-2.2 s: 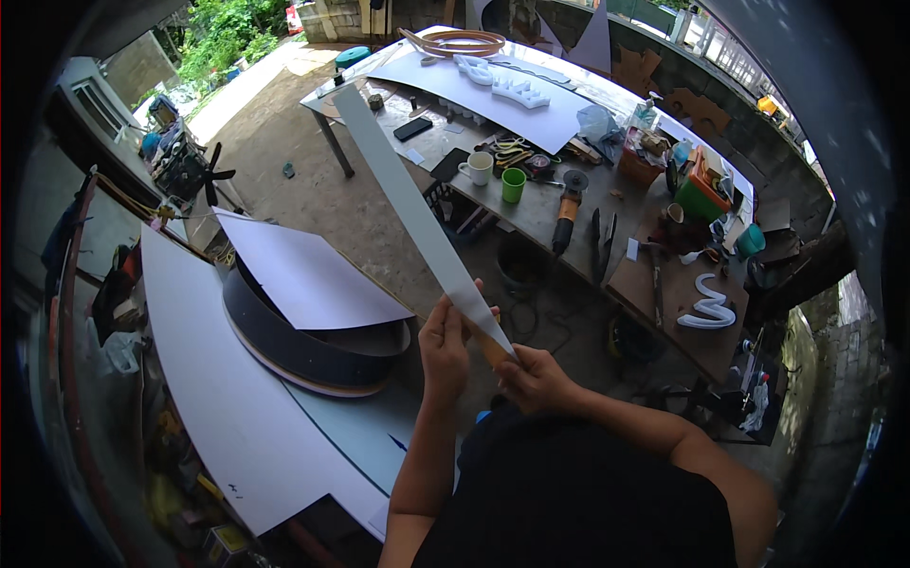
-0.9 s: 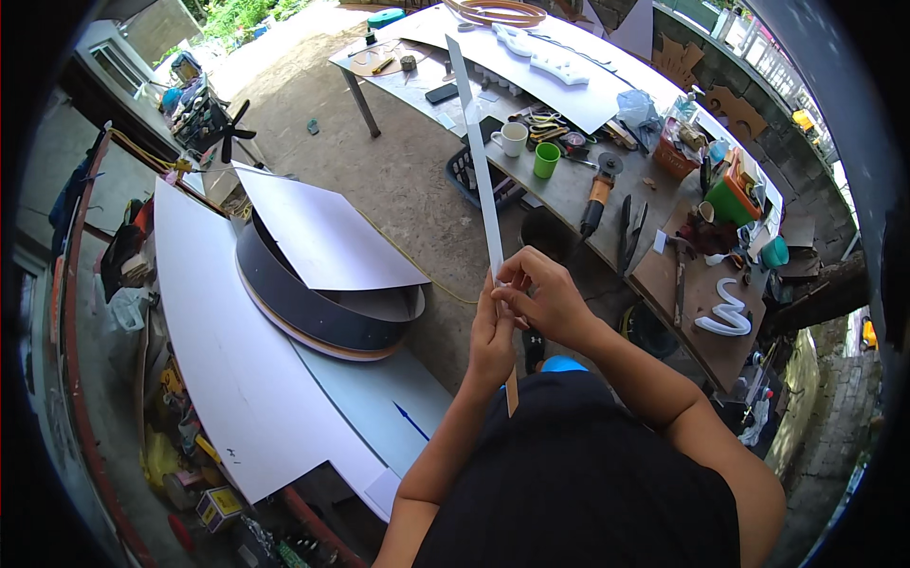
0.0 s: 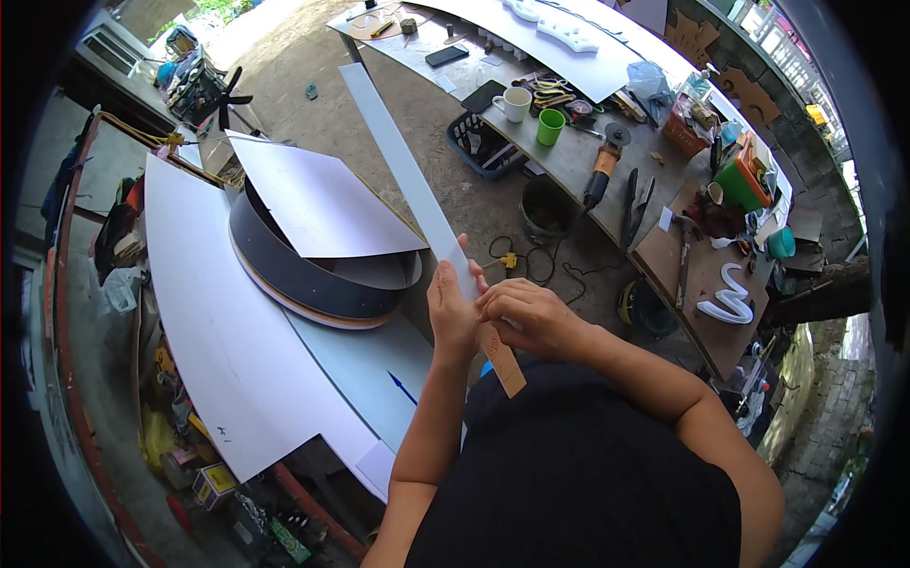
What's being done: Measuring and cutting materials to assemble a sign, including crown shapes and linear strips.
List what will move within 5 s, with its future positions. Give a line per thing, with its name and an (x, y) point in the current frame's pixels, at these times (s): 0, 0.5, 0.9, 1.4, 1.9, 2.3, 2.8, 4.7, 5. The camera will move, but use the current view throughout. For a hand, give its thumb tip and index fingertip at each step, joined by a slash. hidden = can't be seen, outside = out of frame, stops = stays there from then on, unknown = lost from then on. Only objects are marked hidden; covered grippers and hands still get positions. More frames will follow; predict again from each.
long white acrylic strip: (429, 223) (400, 255) (381, 271) (356, 293) (491, 246) (466, 277) (419, 313) (651, 360) (674, 399)
brown backing paper: (502, 361) (486, 334) (501, 331) (608, 349) (531, 282) hidden hidden hidden hidden
left hand: (443, 263)/(462, 241) (395, 261)/(412, 241) (371, 267)/(381, 250) (345, 291)/(354, 279) (517, 295)/(498, 267) (485, 303)/(470, 282) (442, 360)/(432, 351) (638, 373)/(637, 346) (654, 407)/(664, 382)
right hand: (495, 325)/(496, 318) (535, 358)/(533, 352) (565, 358)/(572, 353) (617, 313)/(626, 305) (536, 251)/(520, 260) (495, 287)/(492, 297) (524, 257)/(522, 258) (715, 328)/(725, 307) (737, 381)/(738, 366)

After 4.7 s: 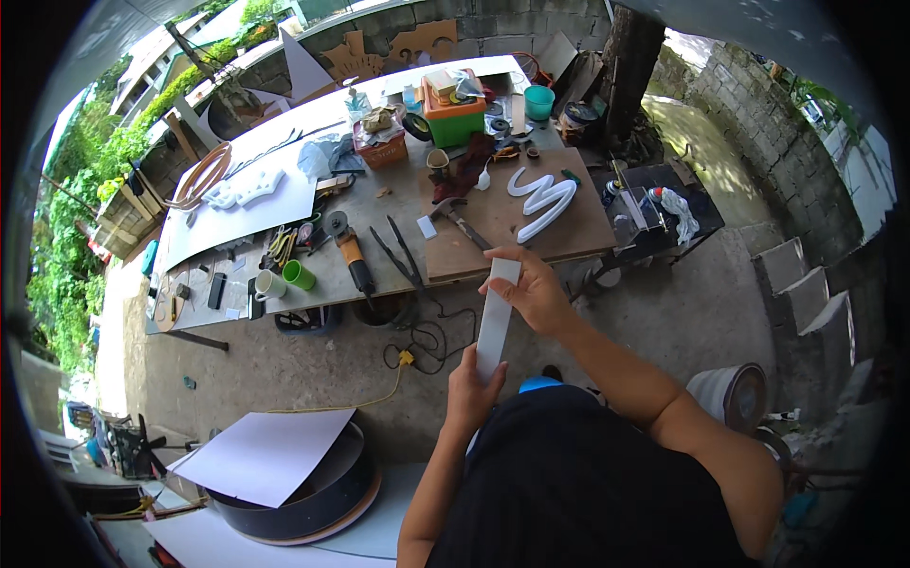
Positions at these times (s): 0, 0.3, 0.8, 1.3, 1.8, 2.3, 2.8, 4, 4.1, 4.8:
long white acrylic strip: (489, 355) (560, 341) (595, 335) (539, 307) (516, 291) (522, 274) (521, 277) (519, 296) (527, 301) (435, 243)
left hand: (505, 364)/(483, 348) (559, 359)/(542, 336) (588, 355)/(582, 315) (543, 322)/(532, 284) (517, 310)/(502, 284) (526, 293)/(509, 268) (526, 292)/(508, 276) (527, 307)/(521, 294) (531, 305)/(525, 300) (514, 299)/(501, 280)
right hand: (493, 282)/(488, 253) (587, 266)/(575, 255) (633, 264)/(617, 272) (583, 322)/(582, 304) (563, 334)/(559, 318) (565, 315)/(557, 300) (561, 311)/(553, 297) (532, 297)/(525, 282) (537, 300)/(531, 289) (554, 270)/(549, 265)

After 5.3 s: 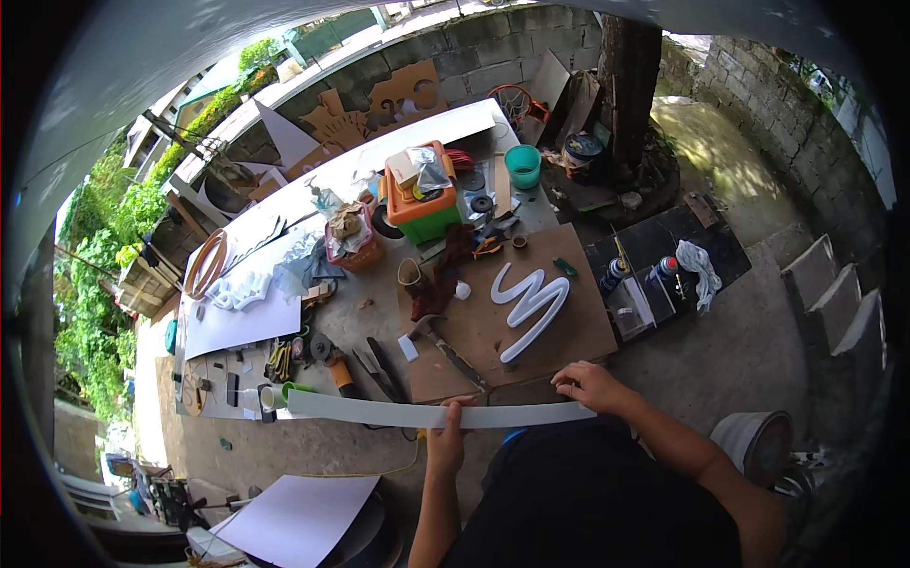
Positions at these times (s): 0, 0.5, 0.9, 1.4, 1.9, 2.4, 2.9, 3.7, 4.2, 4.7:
long white acrylic strip: (438, 416) (481, 405) (494, 369) (499, 339) (491, 338) (490, 331) (490, 331) hidden hidden hidden
left hand: (450, 402)/(467, 400) (469, 400)/(473, 391) (479, 412)/(479, 405) (543, 488)/(543, 489) (521, 470)/(517, 471) (504, 520)/(507, 517) (465, 555)/(469, 549) (341, 521)/(348, 520) (275, 506)/(283, 505) (214, 465)/(218, 464)
right hand: (560, 386)/(556, 380) (586, 335)/(583, 325) (548, 363)/(535, 347) (556, 336)/(541, 317) (549, 330)/(535, 311) (512, 442)/(500, 434) (440, 478)/(436, 468) (291, 465)/(292, 459) (243, 442)/(245, 436) (216, 436)/(217, 433)

